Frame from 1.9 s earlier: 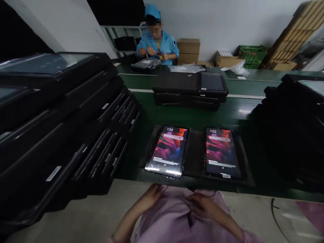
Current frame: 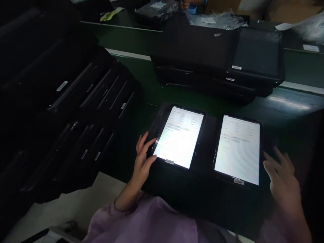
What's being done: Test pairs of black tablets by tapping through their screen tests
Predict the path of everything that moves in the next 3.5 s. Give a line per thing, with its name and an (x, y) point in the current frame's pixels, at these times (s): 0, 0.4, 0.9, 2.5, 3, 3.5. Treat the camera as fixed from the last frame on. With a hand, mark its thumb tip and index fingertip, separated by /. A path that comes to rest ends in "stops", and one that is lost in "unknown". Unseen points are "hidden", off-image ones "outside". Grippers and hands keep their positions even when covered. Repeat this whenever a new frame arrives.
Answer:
black tablet: (179, 138) (184, 137) (184, 137) (188, 129) stops
left hand: (155, 153)/(156, 140) (167, 160)/(160, 136) (169, 138)/(167, 125) (168, 143)/(166, 117) (169, 146)/(167, 115) (169, 144)/(164, 113)
right hand: (264, 158)/(259, 154) (262, 158)/(258, 150) (238, 178)/(229, 177) unknown

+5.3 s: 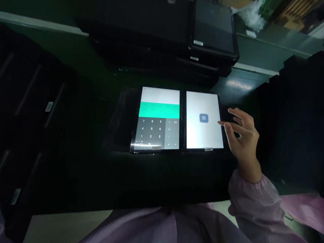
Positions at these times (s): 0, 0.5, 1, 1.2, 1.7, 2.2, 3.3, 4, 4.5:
right hand: (223, 123)/(216, 125) (219, 118)/(212, 115) (223, 117)/(215, 115) (215, 119)/(210, 114) (213, 120)/(206, 121) (225, 123)/(217, 125) (213, 115)/(209, 116) (220, 116)/(212, 118) (197, 124)/(193, 125)

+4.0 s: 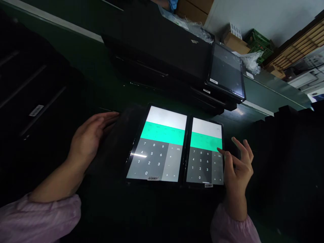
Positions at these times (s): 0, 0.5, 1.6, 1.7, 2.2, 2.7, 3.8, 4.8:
left hand: (107, 118)/(115, 115) (106, 117)/(116, 116) (108, 117)/(117, 116) (114, 118)/(120, 113) (130, 132)/(131, 118) (144, 145)/(148, 129) (152, 145)/(151, 122) (133, 132)/(135, 120)
right hand: (226, 152)/(216, 150) (202, 156)/(196, 155) (222, 150)/(217, 145) (219, 150)/(214, 145) (190, 153)/(185, 146) (186, 149)/(182, 142) (190, 148)/(185, 143) unknown

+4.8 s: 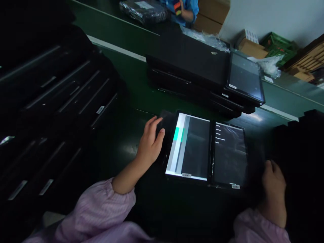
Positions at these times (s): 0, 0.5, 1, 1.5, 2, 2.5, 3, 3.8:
left hand: (162, 128)/(163, 119) (163, 128)/(162, 120) (170, 122)/(172, 113) (167, 124)/(168, 115) (168, 126)/(170, 117) (175, 125)/(172, 115) (171, 120)/(173, 114) (169, 129)/(172, 119)

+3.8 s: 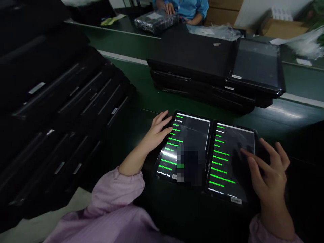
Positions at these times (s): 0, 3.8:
left hand: (171, 127)/(175, 118) (190, 119)/(190, 108)
right hand: (249, 159)/(241, 152) (268, 172)/(275, 160)

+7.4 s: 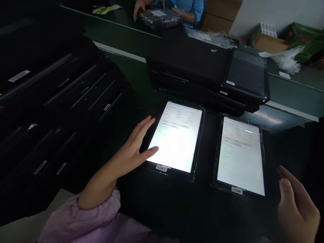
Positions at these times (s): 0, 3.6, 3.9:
left hand: (159, 145)/(154, 119) (159, 127)/(159, 109) (158, 121)/(159, 110)

